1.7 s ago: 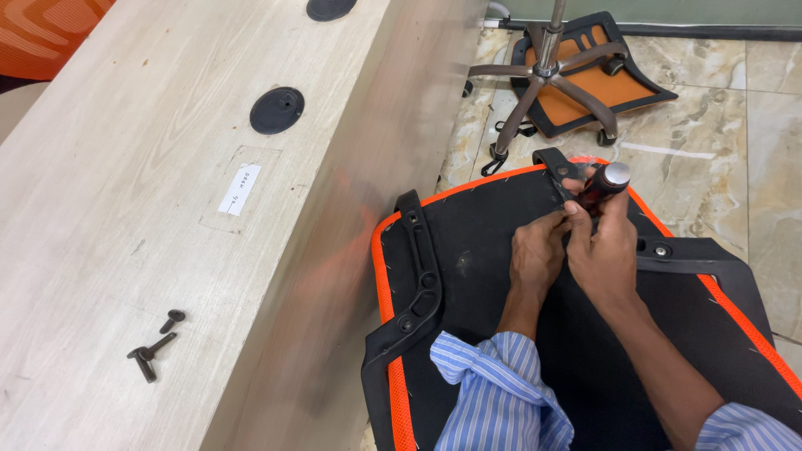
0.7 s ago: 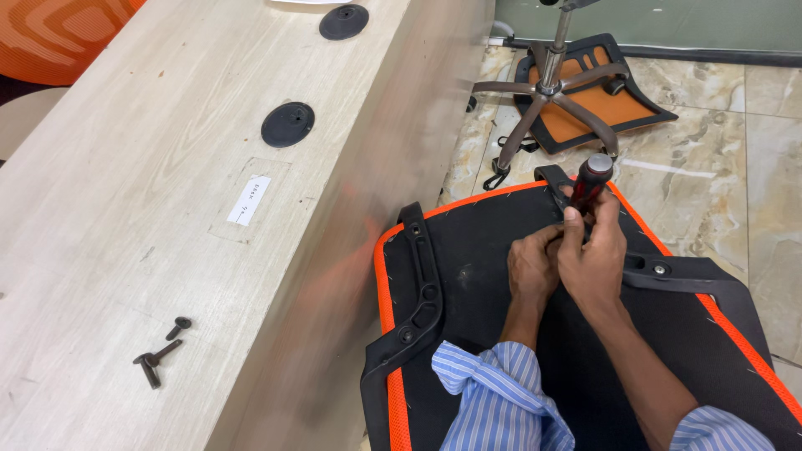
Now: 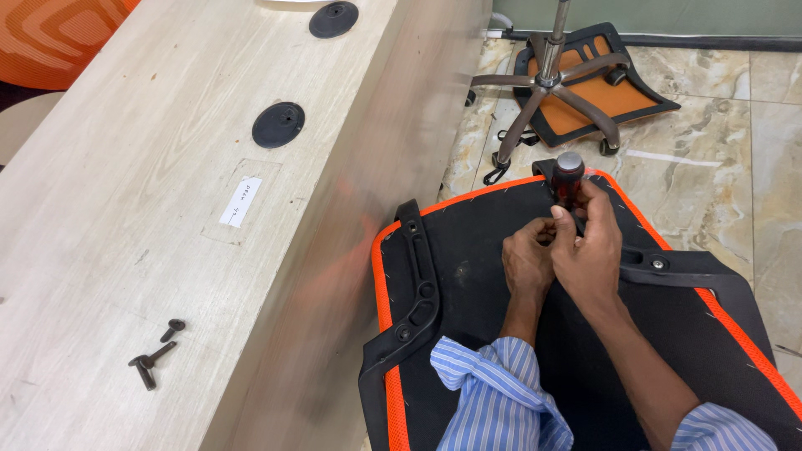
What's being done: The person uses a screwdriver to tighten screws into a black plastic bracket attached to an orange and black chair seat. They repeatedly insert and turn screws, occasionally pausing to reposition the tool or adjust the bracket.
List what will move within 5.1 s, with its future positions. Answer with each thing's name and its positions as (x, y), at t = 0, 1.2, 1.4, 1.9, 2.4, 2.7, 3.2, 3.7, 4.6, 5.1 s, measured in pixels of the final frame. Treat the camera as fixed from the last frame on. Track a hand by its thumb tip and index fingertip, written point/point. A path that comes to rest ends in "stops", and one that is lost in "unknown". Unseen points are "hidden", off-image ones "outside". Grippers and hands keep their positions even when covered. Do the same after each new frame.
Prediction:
red and black screwdriver: (566, 194) (573, 200) (575, 200) (572, 197) (582, 199) (582, 204) (596, 188) (598, 188) (608, 199) (613, 198)
left hand: (569, 232)/(558, 227) (570, 227)/(570, 230) (571, 227)/(565, 236) (571, 230)/(572, 231) (567, 228)/(566, 223) (570, 229)/(566, 236) (583, 223)/(580, 213) (574, 228)/(569, 222) (579, 233)/(569, 226) (572, 230)/(575, 223)
right hand: (556, 208)/(576, 182) (558, 210)/(577, 184) (552, 212)/(578, 185) (558, 214)/(583, 184) (563, 209)/(588, 185) (548, 218)/(581, 201) (583, 204)/(596, 177) (576, 203)/(606, 179) (584, 204)/(615, 180) (582, 203)/(613, 170)

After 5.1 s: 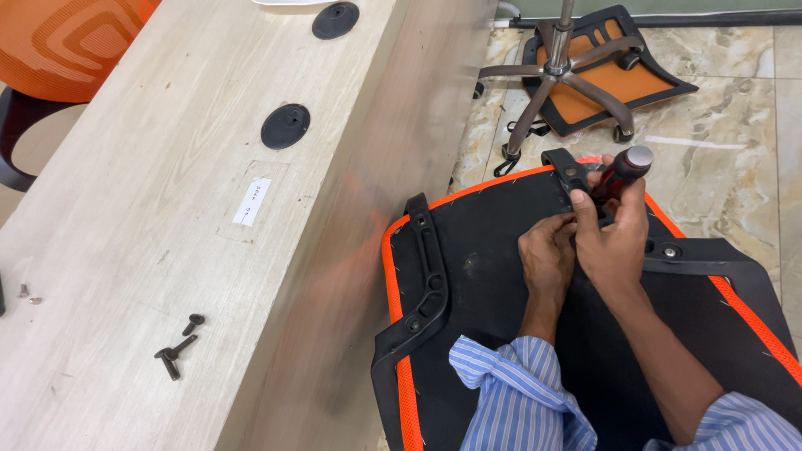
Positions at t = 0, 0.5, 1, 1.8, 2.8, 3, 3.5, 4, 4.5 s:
red and black screwdriver: (608, 187) (587, 179) (596, 183) (598, 212) (387, 277) (332, 303) (257, 332) (239, 340) (281, 327)
long black bolt: hidden hidden hidden hidden hidden (229, 348) (178, 380) (130, 409) (129, 414)
left hand: (571, 221)/(574, 214) (574, 218)/(573, 210) (560, 227)/(554, 216) (533, 240)/(538, 228) (307, 329)/(287, 324) (253, 355)/(234, 352) (184, 401)/(167, 386) (176, 399)/(82, 402) outside
right hand: (576, 193)/(607, 159) (578, 197)/(602, 154) (572, 194)/(602, 173) (579, 214)/(621, 184) (363, 302)/(393, 229) (306, 332)/(330, 262) (241, 356)/(266, 303) (229, 356)/(247, 316) (279, 336)/(294, 290)

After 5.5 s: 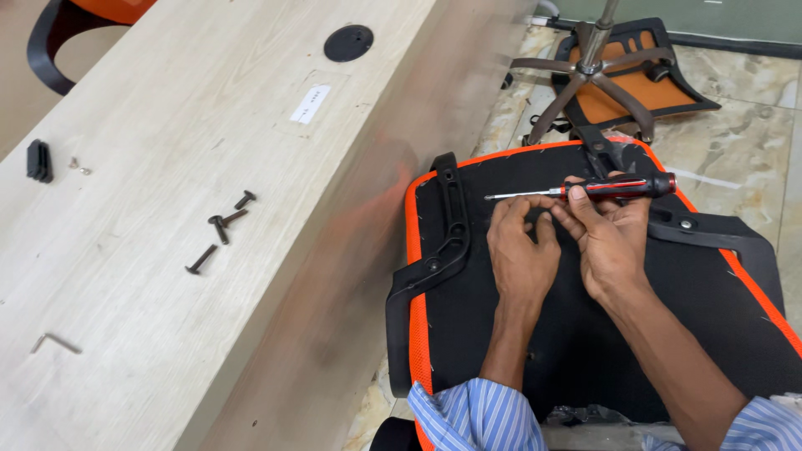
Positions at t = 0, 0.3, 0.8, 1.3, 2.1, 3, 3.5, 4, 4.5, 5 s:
red and black screwdriver: (583, 190) (647, 200) (777, 206) (786, 218) (749, 181) (735, 162) (725, 171) (708, 184) (734, 164) (715, 173)
orange and black chair seat with brackets: (579, 294) (585, 287) (577, 294) (570, 297) (564, 299) (564, 296) (558, 288) (567, 288) (566, 283) (575, 290)
left hand: (545, 214)/(549, 203) (598, 222)/(600, 210) (704, 243)/(688, 184) (689, 230)/(676, 202) (674, 234)/(684, 209) (698, 201)/(694, 191) (675, 203)/(695, 197) (685, 208)/(698, 207) stops
right hand: (576, 191)/(611, 173) (645, 201)/(676, 192) (757, 206)/outside (766, 218)/outside (720, 184)/(778, 170) (722, 174)/(755, 150) (701, 174)/(759, 124) (751, 39)/outside (748, 42)/outside outside

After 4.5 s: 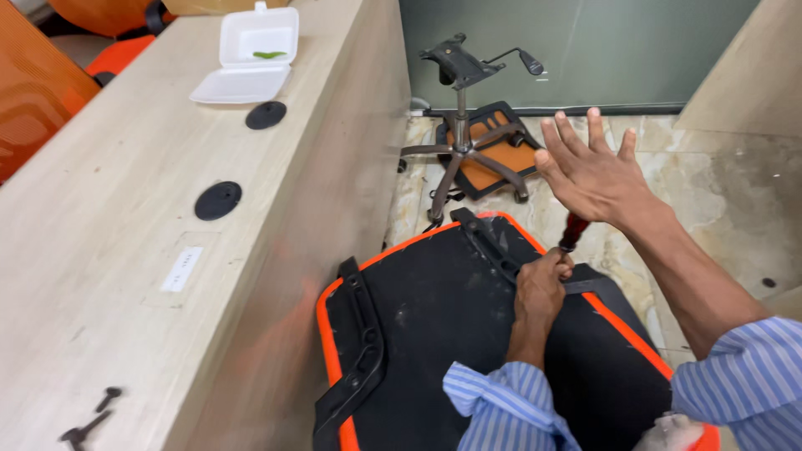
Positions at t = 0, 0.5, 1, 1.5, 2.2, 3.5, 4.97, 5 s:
red and black screwdriver: (571, 234) (570, 234) (580, 232) (568, 244) (567, 237) (588, 238) (590, 234) (595, 235)
left hand: (554, 270)/(567, 263) (558, 267)/(569, 261) (560, 279)/(570, 263) (573, 271)/(572, 266) (567, 274)/(554, 274) (566, 277)/(571, 281) (578, 269)/(568, 268) (579, 268)/(569, 267)
right hand: (528, 156)/(540, 113) (562, 109)/(569, 72) (565, 177)/(571, 216) (555, 191)/(571, 230) (562, 194)/(555, 223) (587, 185)/(591, 217) (609, 185)/(598, 213) (618, 185)/(606, 214)

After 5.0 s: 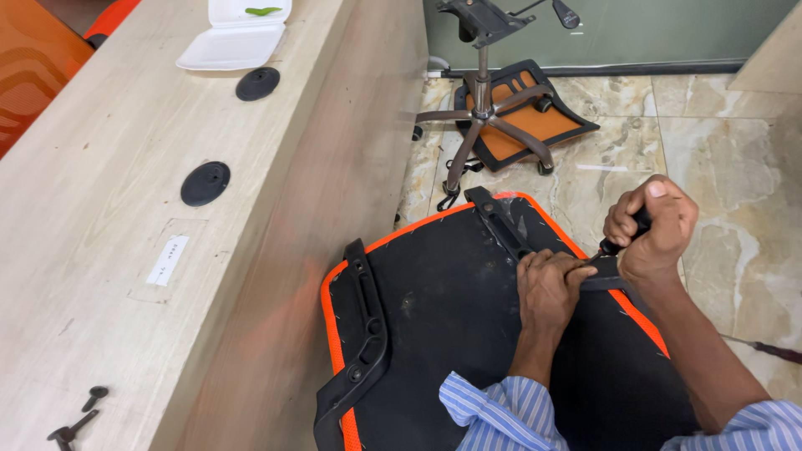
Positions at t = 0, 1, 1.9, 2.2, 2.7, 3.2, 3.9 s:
red and black screwdriver: (620, 237) (553, 274) (424, 307) (456, 292) (425, 311) (383, 334) (344, 326)
orange and black chair seat with brackets: (501, 338) (508, 367) (485, 386) (491, 379) (481, 389) (470, 390) (465, 384)
left hand: (596, 268)/(584, 265) (492, 287)/(492, 281) (361, 339)/(361, 316) (385, 357)/(382, 336) (371, 412)/(349, 347) (358, 393)/(347, 360) (356, 366)/(351, 354)
right hand: (656, 183)/(637, 214) (514, 268)/(532, 251) (411, 316)/(422, 292) (443, 296)/(457, 275) (414, 320)/(423, 292) (371, 348)/(379, 317) (328, 354)/(354, 318)

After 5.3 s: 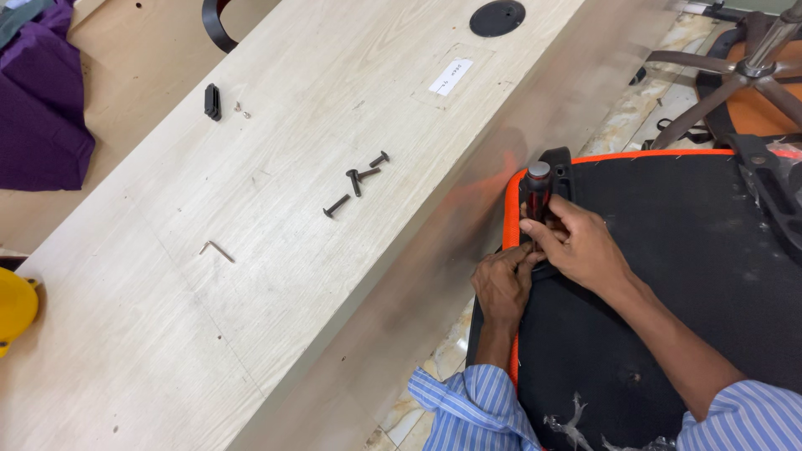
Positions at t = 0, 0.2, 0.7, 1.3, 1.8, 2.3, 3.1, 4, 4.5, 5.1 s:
orange and black chair seat with brackets: (664, 307) (660, 303) (652, 299) (642, 299) (641, 297) (648, 296) (644, 294) (645, 297) (654, 294) (655, 298)
right hand: (526, 227)/(539, 223) (508, 218)/(532, 209) (516, 223)/(536, 214) (530, 224)/(553, 189) (520, 224)/(541, 175) (528, 224)/(539, 159) (524, 221)/(530, 163) (528, 220)/(539, 176) (524, 222)/(547, 181) (529, 229)/(558, 158)

